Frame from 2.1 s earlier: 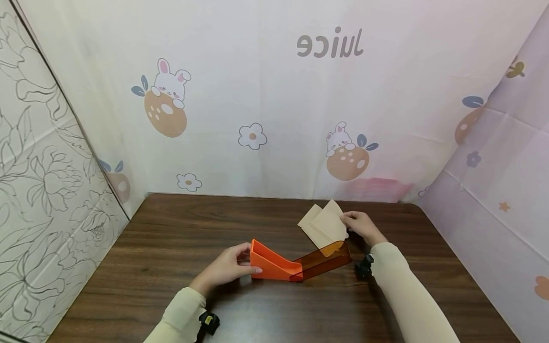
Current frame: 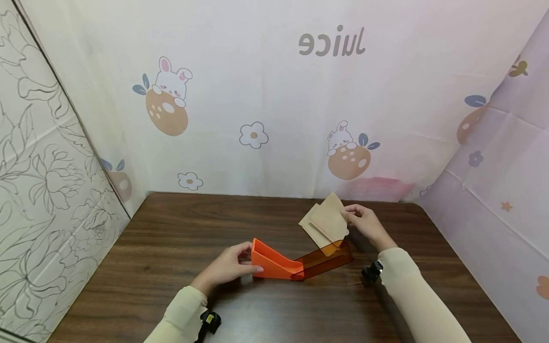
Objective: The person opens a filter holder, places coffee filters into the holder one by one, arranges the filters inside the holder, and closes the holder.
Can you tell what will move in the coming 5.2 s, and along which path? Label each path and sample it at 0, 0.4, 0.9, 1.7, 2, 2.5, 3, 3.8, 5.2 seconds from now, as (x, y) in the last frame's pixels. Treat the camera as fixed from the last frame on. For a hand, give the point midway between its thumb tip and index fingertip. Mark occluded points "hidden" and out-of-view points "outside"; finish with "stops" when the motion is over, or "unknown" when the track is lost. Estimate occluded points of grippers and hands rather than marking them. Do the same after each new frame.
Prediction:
brown paper coffee filter: (329, 218) (328, 217) (326, 217) (320, 217) (318, 217) (315, 217) (311, 217) (306, 221) (292, 234)
right hand: (352, 212) (350, 212) (348, 210) (342, 209) (340, 209) (337, 209) (334, 211) (329, 213) (316, 226)

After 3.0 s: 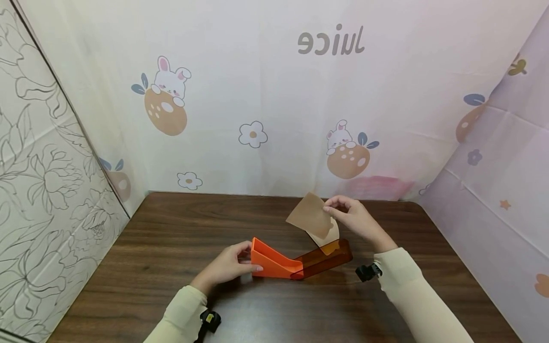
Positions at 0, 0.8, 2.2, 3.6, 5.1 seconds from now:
brown paper coffee filter: (311, 216) (306, 220) (291, 233) (282, 251) (277, 257)
right hand: (333, 210) (329, 212) (315, 225) (300, 243) (291, 254)

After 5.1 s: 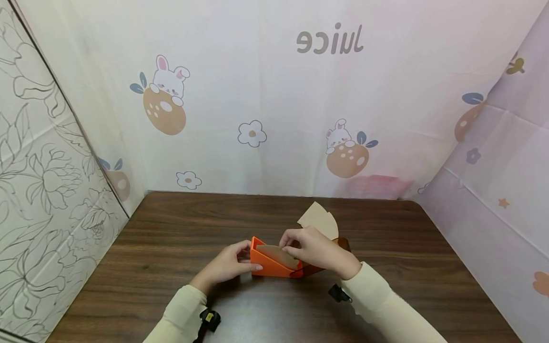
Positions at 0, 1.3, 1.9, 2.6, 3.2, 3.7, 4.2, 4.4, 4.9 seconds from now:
right hand: (290, 252) (287, 254) (286, 252) (288, 249) (296, 242) (308, 233) (321, 224) (325, 222) (332, 217)

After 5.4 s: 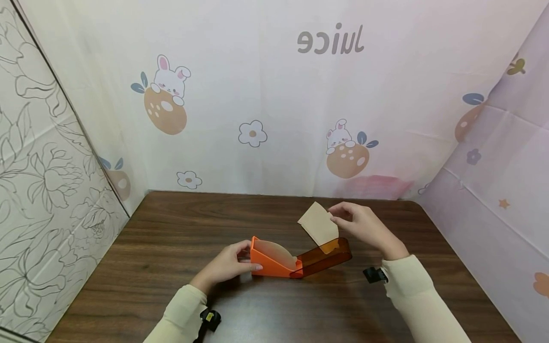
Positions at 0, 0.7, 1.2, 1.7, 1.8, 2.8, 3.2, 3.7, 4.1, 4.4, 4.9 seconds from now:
right hand: (339, 217) (340, 220) (340, 223) (341, 226) (341, 227) (341, 226) (341, 226) (338, 231) stops

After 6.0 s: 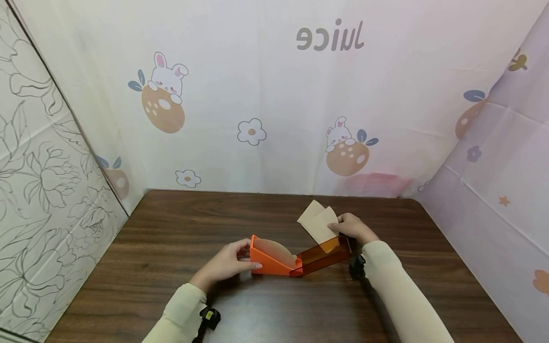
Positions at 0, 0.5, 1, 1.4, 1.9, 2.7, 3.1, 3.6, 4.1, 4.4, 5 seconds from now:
brown paper coffee filter: (323, 226) (323, 225) (324, 224) (324, 222) (324, 220) (322, 219) (321, 220) (317, 220) (314, 219) (312, 220) (309, 219)
right hand: (340, 229) (344, 228) (344, 226) (342, 221) (341, 217) (341, 215) (339, 215) (336, 215) (333, 213) stops

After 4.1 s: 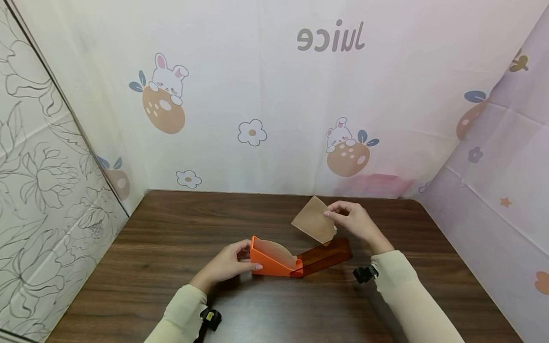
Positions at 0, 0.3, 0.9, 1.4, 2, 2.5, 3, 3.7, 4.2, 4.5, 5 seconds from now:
brown paper coffee filter: (314, 220) (312, 220) (309, 220) (306, 221) (303, 221) (299, 223) (296, 228) (288, 236) (285, 243) (284, 246) (282, 250)
right hand: (334, 214) (333, 213) (333, 213) (331, 213) (329, 213) (327, 215) (322, 221) (314, 229) (309, 236) (307, 238) (302, 244)

